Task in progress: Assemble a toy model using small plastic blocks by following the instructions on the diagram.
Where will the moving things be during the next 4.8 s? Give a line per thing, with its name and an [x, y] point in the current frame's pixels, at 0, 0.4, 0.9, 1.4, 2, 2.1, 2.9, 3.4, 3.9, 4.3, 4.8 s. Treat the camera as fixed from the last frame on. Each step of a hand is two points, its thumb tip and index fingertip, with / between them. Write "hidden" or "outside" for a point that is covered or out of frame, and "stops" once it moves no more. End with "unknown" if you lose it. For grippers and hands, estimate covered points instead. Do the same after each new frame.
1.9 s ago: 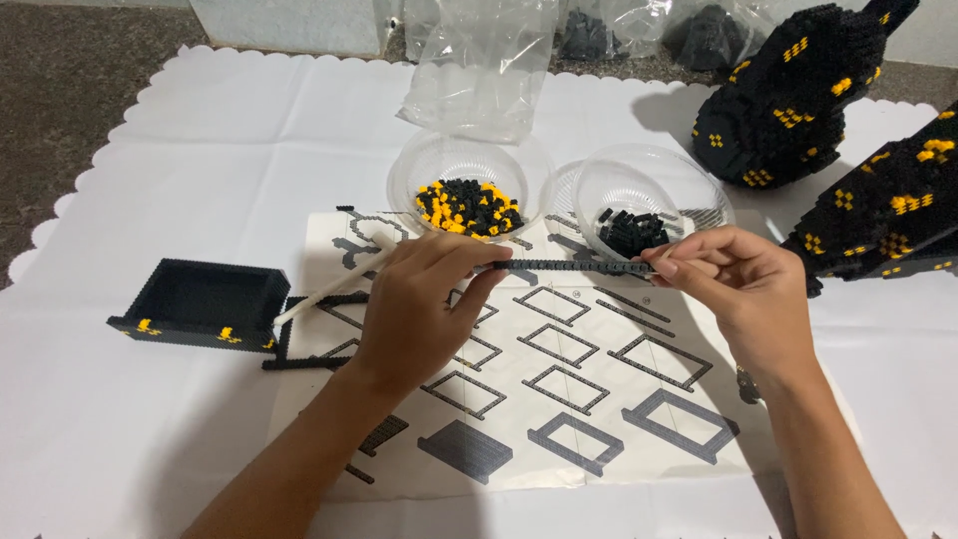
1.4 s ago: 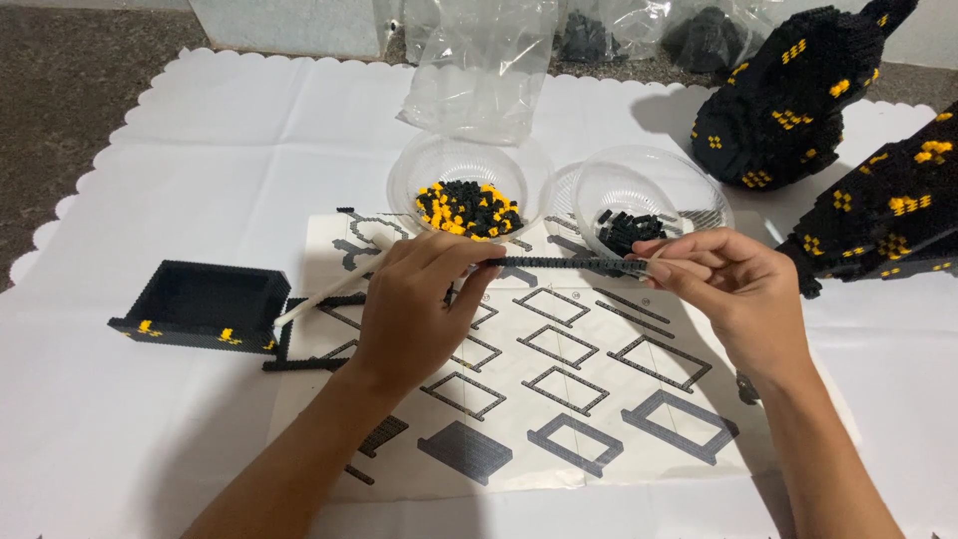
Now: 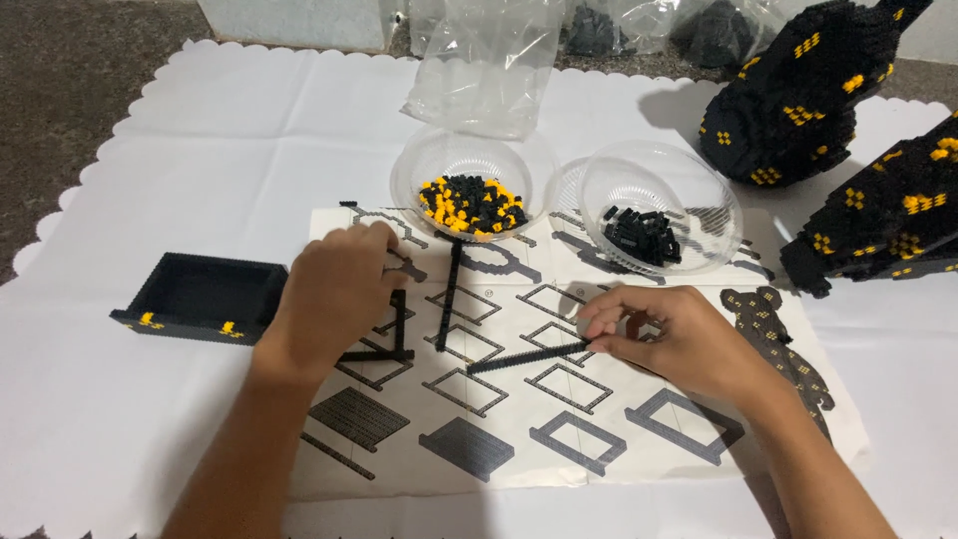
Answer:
long black brick strip: [531, 356] [527, 350] [543, 343] [538, 349] [558, 284] [559, 280] [558, 296] [556, 306] [575, 284] stops
small white mallet: hidden hidden [567, 303] [556, 322] [336, 218] [338, 225] [357, 291] stops
left hand: [406, 270]/[386, 252] [403, 249]/[403, 253] [542, 321]/[561, 314] [510, 332]/[543, 321] [366, 239]/[375, 255] [381, 232]/[381, 242] [535, 297]/[538, 290] [542, 310]/[550, 298] [526, 293]/[530, 276] stops
right hand: [599, 349]/[581, 323] [595, 352]/[578, 332] [592, 354]/[575, 336] [587, 351]/[571, 331] [639, 294]/[647, 259] [639, 293]/[650, 258] [618, 312]/[612, 273] [606, 318]/[602, 286] [677, 251]/[662, 253] stops

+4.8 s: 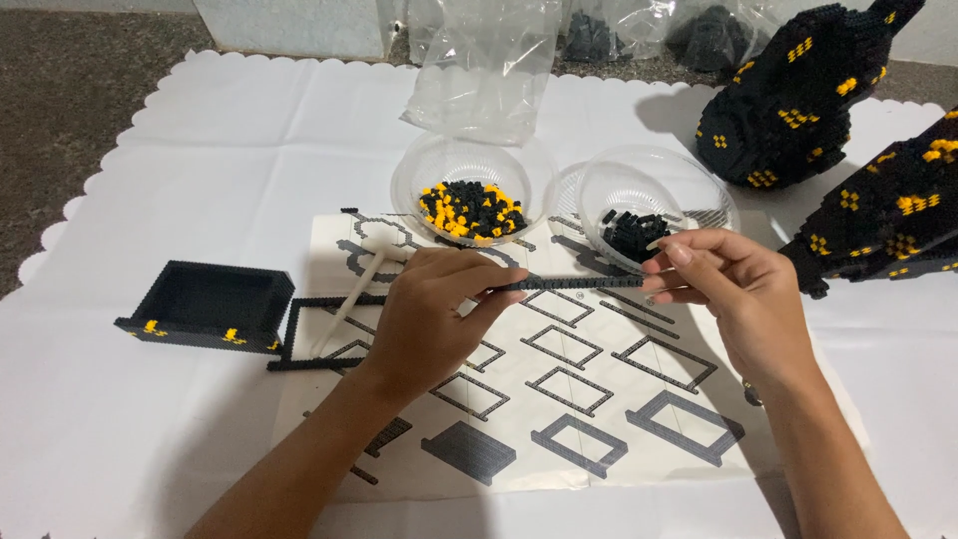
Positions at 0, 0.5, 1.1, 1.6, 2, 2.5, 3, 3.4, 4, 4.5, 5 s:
long black brick strip: [569, 281] [475, 169] [522, 277] [574, 316] [561, 314] [530, 317] [524, 315] [533, 295] [530, 282] stops
long black brick strip: [452, 271] [452, 271] [485, 300] [567, 325] [557, 317] [500, 313] [518, 319] [540, 301] stops
black rectangular brick frame: [335, 331] [335, 331] [335, 331] [335, 331] [335, 331] [335, 331] [335, 331] [335, 331] [335, 331] [343, 352] [332, 347]
black brick box with yellow clasps: [210, 305] [210, 305] [210, 305] [210, 305] [210, 305] [210, 305] [210, 305] [208, 309] [453, 346] [527, 347] [527, 347]
left hand: [518, 293]/[520, 277] [434, 215]/[431, 200] [466, 319]/[453, 309] [526, 339]/[521, 338] [496, 322]/[501, 308] [353, 282]/[361, 281] [330, 395]/[327, 363] [220, 375]/[217, 302] [449, 393]/[484, 361] [395, 400]/[386, 352] [294, 390]/[301, 377]
right hand: [674, 252]/[662, 250] [687, 240]/[674, 243] [712, 223]/[704, 230] [630, 315]/[609, 281] [626, 302]/[613, 281] [612, 306]/[596, 292] [573, 328]/[548, 303] [579, 312]/[560, 286] [623, 270]/[600, 270] [690, 222]/[669, 233] [666, 234]/[647, 249]

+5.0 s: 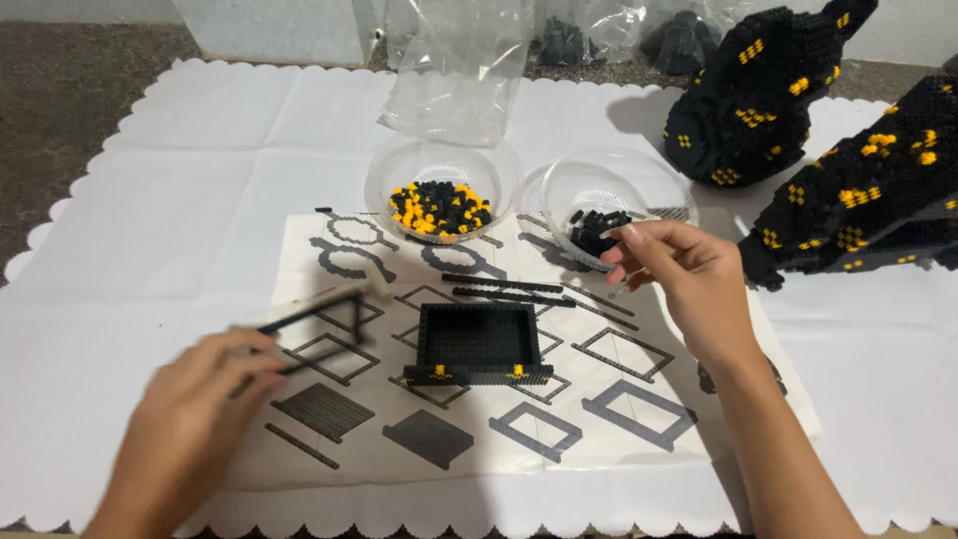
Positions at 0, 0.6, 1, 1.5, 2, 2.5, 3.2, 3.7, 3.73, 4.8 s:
black rectangular brick frame: [304, 335] [399, 338] [505, 265] [489, 273] [492, 268] [489, 264] [483, 257] [483, 254] [482, 254] [493, 244]
left hand: [277, 382]/[283, 369] [410, 353]/[417, 330] [481, 300]/[483, 289] [486, 322]/[485, 303] [486, 318]/[487, 302] [480, 311]/[488, 301] [475, 302]/[483, 301] [473, 301]/[484, 298] [473, 302]/[485, 299] [467, 291]/[489, 287]
right hand: [627, 230]/[612, 244] [618, 260]/[598, 254] [593, 286]/[574, 274] [584, 305]/[572, 271] [586, 306]/[576, 262] [577, 318]/[572, 259] [589, 314]/[576, 259] [592, 300]/[579, 261] [589, 302]/[579, 260] [593, 301]/[595, 249]

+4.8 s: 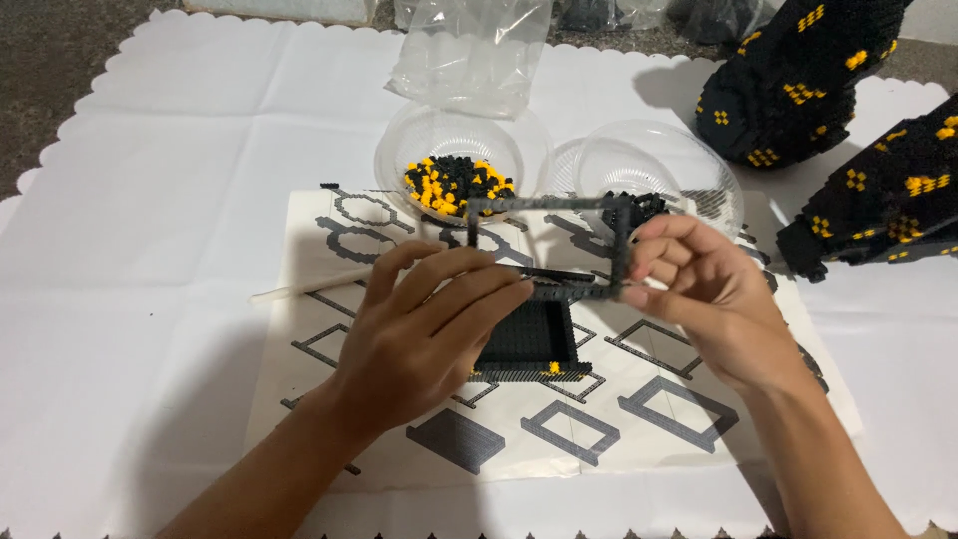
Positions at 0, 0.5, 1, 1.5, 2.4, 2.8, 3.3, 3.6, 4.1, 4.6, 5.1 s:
black rectangular brick frame: [546, 247] [578, 226] [575, 231] [574, 229] [554, 233] [523, 204] [513, 196] [529, 215] [552, 232] [560, 234] [592, 211]
black brick box with yellow clasps: [524, 340] [524, 340] [524, 340] [524, 340] [524, 340] [477, 338] [422, 342] [429, 348] [429, 348] [429, 348] [402, 332]
left hand: [497, 293]/[525, 289] [486, 277]/[494, 268] [476, 275]/[476, 259] [480, 282]/[469, 255] [464, 269]/[448, 245] [432, 247]/[414, 221] [422, 240]/[405, 216] [435, 254]/[413, 231] [469, 276]/[448, 254] [480, 286]/[458, 249] [502, 373]/[509, 321]
right hand: [630, 301]/[635, 244] [659, 284]/[675, 219] [659, 300]/[669, 225] [655, 293]/[668, 224] [662, 278]/[672, 229] [574, 370]/[547, 329] [556, 351]/[506, 304] [602, 291]/[589, 256] [622, 293]/[613, 260] [637, 288]/[631, 254] [667, 266]/[664, 239]

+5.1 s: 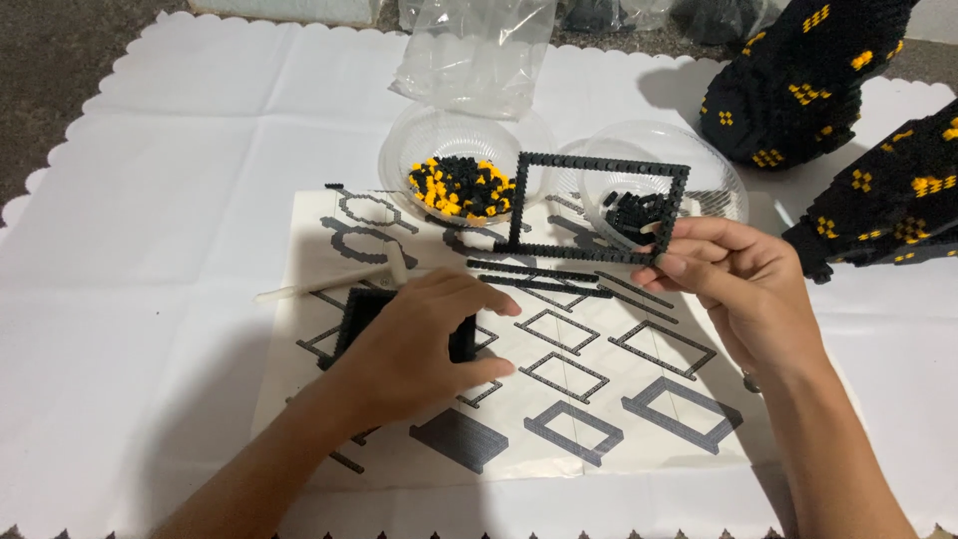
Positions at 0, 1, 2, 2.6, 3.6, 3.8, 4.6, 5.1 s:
black rectangular brick frame: [596, 208] [596, 204] [589, 210] [597, 210] [589, 211] [587, 215] [561, 231] [559, 229]
black brick box with yellow clasps: [407, 326] [485, 339] [502, 333] [503, 332] [471, 351] stops
left hand: [506, 369]/[513, 318] [461, 384]/[491, 306] [478, 397]/[514, 295] [476, 384]/[475, 362] [472, 379]/[477, 297] [464, 289]/[462, 248] [463, 277]/[466, 261] [465, 276]/[465, 264]
right hand: [671, 264]/[668, 236] [674, 256]/[669, 229] [666, 260]/[664, 233] [669, 257]/[665, 233] [669, 262]/[665, 235] [666, 267]/[663, 240] [649, 276]/[633, 252] [651, 279]/[632, 246]

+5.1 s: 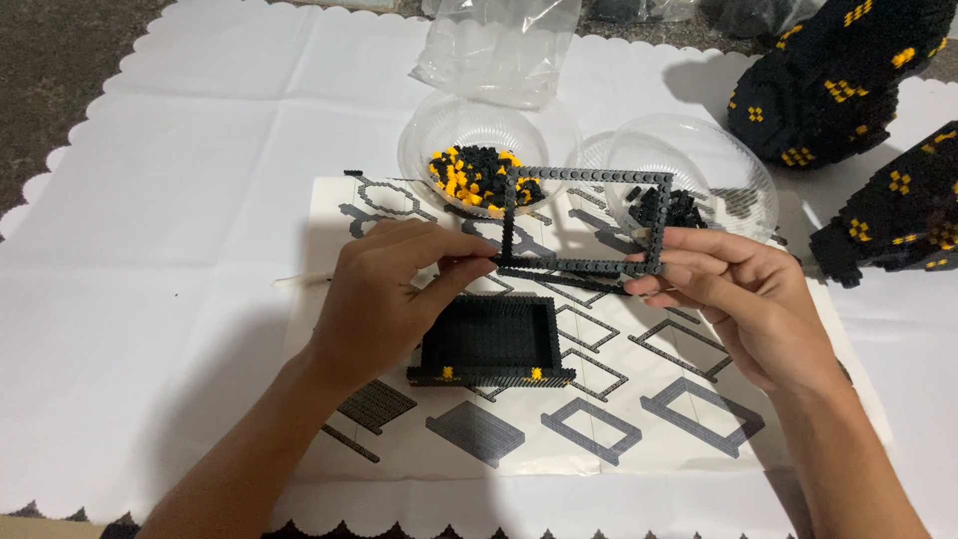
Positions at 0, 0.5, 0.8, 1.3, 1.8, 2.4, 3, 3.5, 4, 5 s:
black rectangular brick frame: [584, 220] [591, 224] [593, 227] [587, 221] [587, 221] [594, 232] [631, 195] [645, 180] [609, 208] [590, 228]
black brick box with yellow clasps: [489, 340] [489, 340] [489, 340] [489, 340] [489, 340] [489, 340] [489, 340] [525, 342] stops
left hand: [487, 264]/[488, 252] [490, 268]/[492, 253] [492, 271]/[493, 258] [492, 270]/[490, 255] [487, 265]/[490, 253] [489, 267]/[491, 256] [519, 315]/[510, 255] [533, 406]/[531, 306] [538, 310]/[535, 244] [513, 274]/[527, 258]
right hand: [675, 274]/[656, 240] [667, 283]/[664, 246] [663, 285]/[661, 248] [684, 267]/[658, 241] [691, 264]/[660, 239] [674, 279]/[658, 250] [704, 252]/[705, 221] [721, 236]/[721, 211] [694, 256]/[690, 227] [674, 270]/[664, 242]

